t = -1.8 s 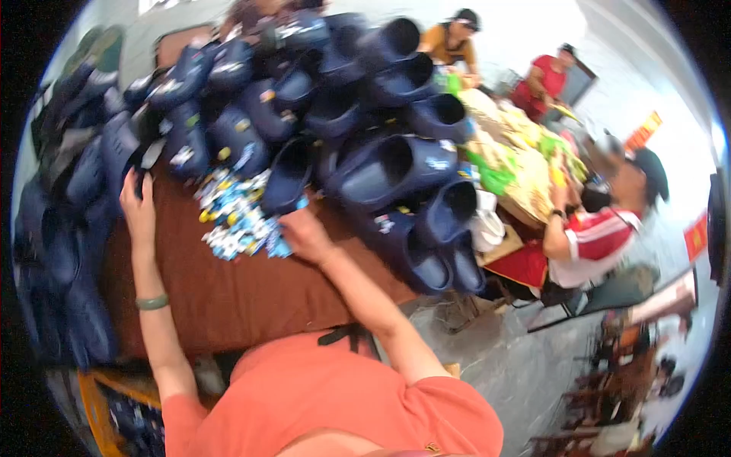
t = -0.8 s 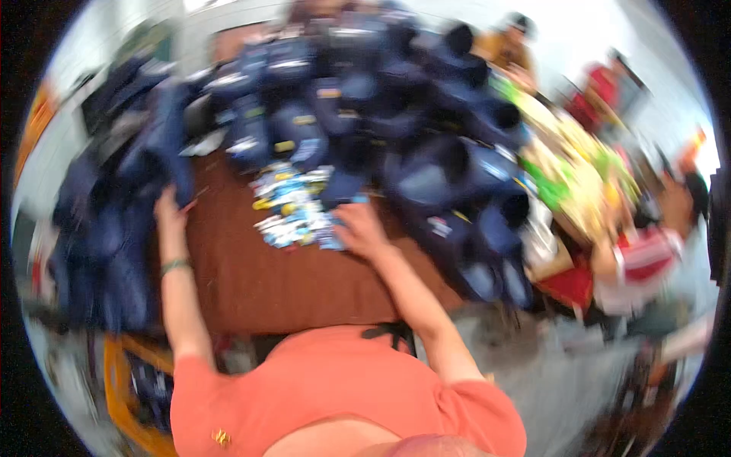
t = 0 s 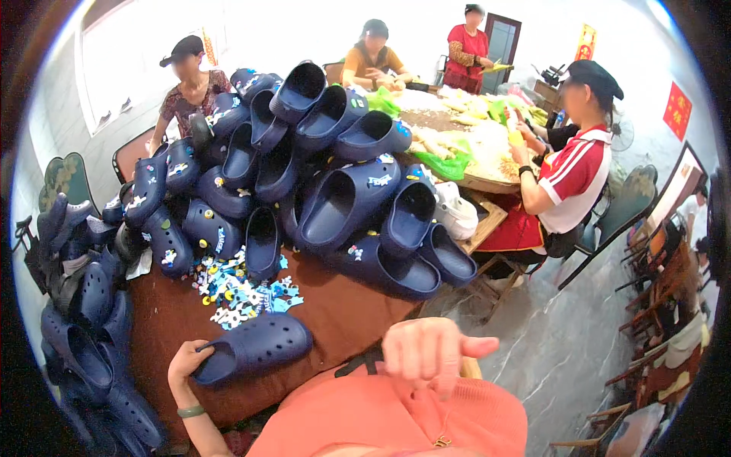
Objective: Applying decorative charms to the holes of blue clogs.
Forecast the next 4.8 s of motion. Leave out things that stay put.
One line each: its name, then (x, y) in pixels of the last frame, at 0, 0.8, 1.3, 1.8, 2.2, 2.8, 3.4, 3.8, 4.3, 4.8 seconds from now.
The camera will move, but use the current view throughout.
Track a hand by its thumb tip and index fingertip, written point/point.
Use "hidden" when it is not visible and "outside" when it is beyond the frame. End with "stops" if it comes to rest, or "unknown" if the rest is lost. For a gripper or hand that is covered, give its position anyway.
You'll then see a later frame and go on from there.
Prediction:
left hand: (213, 356)/(213, 350) (236, 326)/(254, 331) (236, 337)/(241, 352) (243, 340)/(242, 352) (239, 345)/(240, 350) (238, 344)/(238, 349) (240, 348)/(234, 347) (239, 344)/(235, 343) (239, 344)/(240, 349) (239, 339)/(234, 351)
right hand: (505, 340)/(448, 403) (268, 329)/(262, 315) (270, 328)/(265, 316) (269, 328)/(264, 315) (269, 328)/(264, 315) (268, 328)/(263, 315) (270, 329)/(262, 319) stops

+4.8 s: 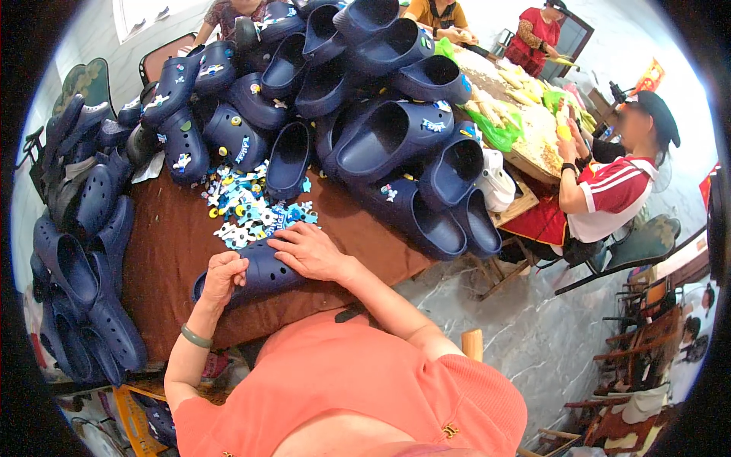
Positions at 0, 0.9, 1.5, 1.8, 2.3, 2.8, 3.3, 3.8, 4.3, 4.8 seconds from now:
navy blue clog: (256, 272) (256, 272) (265, 278) (260, 269) (259, 308) (243, 305) (239, 304) (248, 302) (251, 303) (256, 300)
white rabbit charm: hidden hidden hidden hidden hidden hidden (246, 209) (263, 254) (263, 261) (272, 255)
left hand: (244, 258)/(236, 271) (246, 260)/(245, 279) (244, 275)/(241, 279) (246, 266)/(239, 272) (290, 292)/(299, 288) (268, 293)/(277, 285) (267, 302)/(273, 308) (272, 304)/(280, 307) (274, 308)/(283, 313) (270, 313)/(279, 315)
right hand: (279, 256)/(273, 243) (282, 256)/(277, 242) (517, 346)/(476, 357) (298, 268)/(298, 248) (290, 253)/(280, 242) (245, 197)/(244, 190) (271, 198)/(262, 190) (290, 244)/(282, 238) (288, 252)/(284, 245) (289, 249)/(275, 229)

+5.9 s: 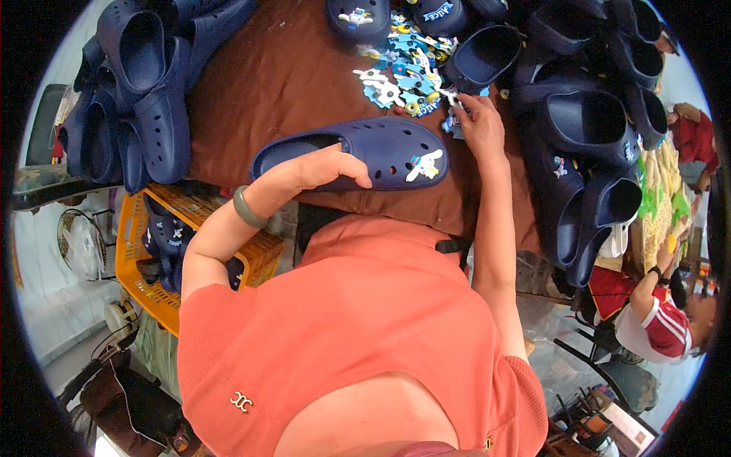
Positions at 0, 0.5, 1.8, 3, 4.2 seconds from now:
blue Alice banner charm: hidden (439, 111) (424, 118) (428, 122) (377, 133)
left hand: (366, 181)/(381, 172) (364, 183)/(377, 175) (370, 188)/(378, 183) (376, 168)/(385, 161) (367, 195)/(377, 187)
right hand: (454, 110)/(459, 96) (444, 106)/(440, 97) (443, 121)/(439, 108) (445, 134)/(443, 122) (415, 141)/(397, 133)

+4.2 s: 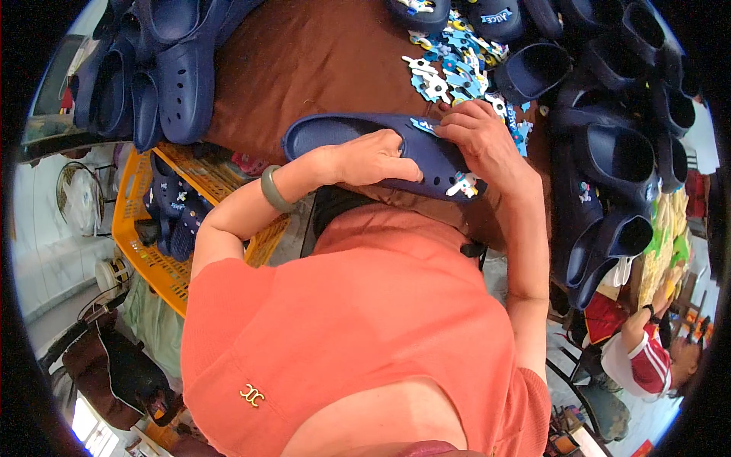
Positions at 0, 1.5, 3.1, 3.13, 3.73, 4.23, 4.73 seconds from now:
navy blue clog: (386, 152) (387, 151) (391, 146) (391, 146) (395, 146) (400, 135) (391, 134)
white rabbit charm: (464, 185) (472, 160) (472, 157) (472, 157) (473, 156) (472, 134) (472, 134)
blue Alice banner charm: (425, 126) (447, 116) stops
left hand: (401, 187)/(411, 180) (412, 172)/(421, 161) (402, 176)/(413, 173) (402, 178)/(413, 175) (407, 162)/(412, 159) (407, 142)/(415, 140) (414, 128)/(421, 139)
right hand: (458, 140)/(442, 130) (478, 167)/(472, 145) (473, 160)/(486, 138) (472, 163)/(481, 143) (494, 159)/(490, 149) (509, 151)/(514, 140) (470, 164)/(480, 155)

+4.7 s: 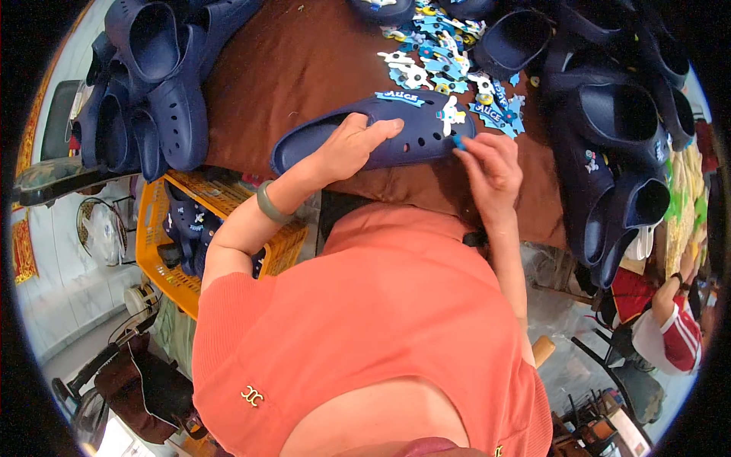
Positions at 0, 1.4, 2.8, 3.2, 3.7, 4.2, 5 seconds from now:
small blue flower charm: (458, 142) (409, 145) (400, 134) (401, 141) stops
small blue flower charm: hidden hidden hidden hidden (513, 126) (442, 147) (436, 144)
left hand: (395, 123)/(407, 133) (395, 146)/(396, 141) (399, 142)/(394, 128) (403, 147)/(404, 131) stops
right hand: (462, 151)/(469, 139) (432, 175)/(414, 148) (417, 162)/(416, 145) (522, 124)/(524, 116) (513, 125)/(518, 117) (450, 149)/(452, 138) (442, 143)/(446, 115)

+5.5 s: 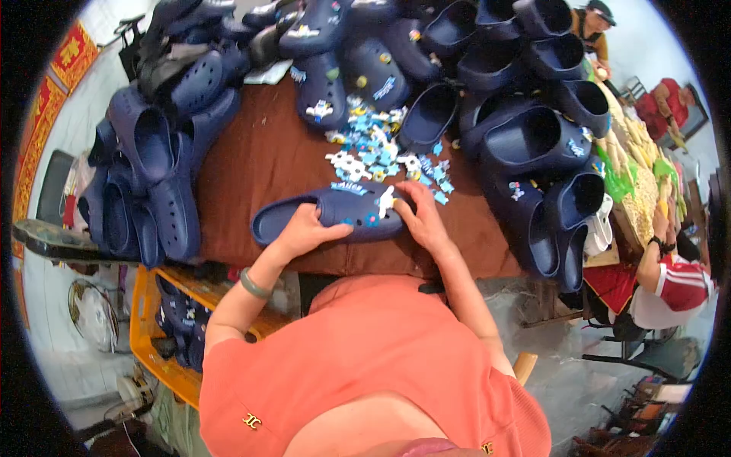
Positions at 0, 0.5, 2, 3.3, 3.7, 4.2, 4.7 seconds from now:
navy blue clog: (331, 215) (334, 216) (272, 116) (268, 121) stops
navy blue clog: (143, 135) (143, 135) (143, 135) (270, 189) (303, 202) stops
navy blue clog with charms: (428, 117) (428, 117) (428, 117) (428, 117) (426, 117) (427, 116) (525, 144)
left hand: (350, 229)/(348, 213) (333, 213)/(322, 227) (286, 137)/(252, 95) (233, 180)/(250, 169) (300, 186)/(306, 182) (307, 191)/(312, 184) (306, 188)/(312, 180)
right hand: (394, 205)/(399, 190) (395, 206)/(394, 194) (399, 218)/(399, 209) (412, 200)/(438, 167) (409, 155)/(417, 139) (414, 155)/(426, 137) (487, 237)/(525, 223)

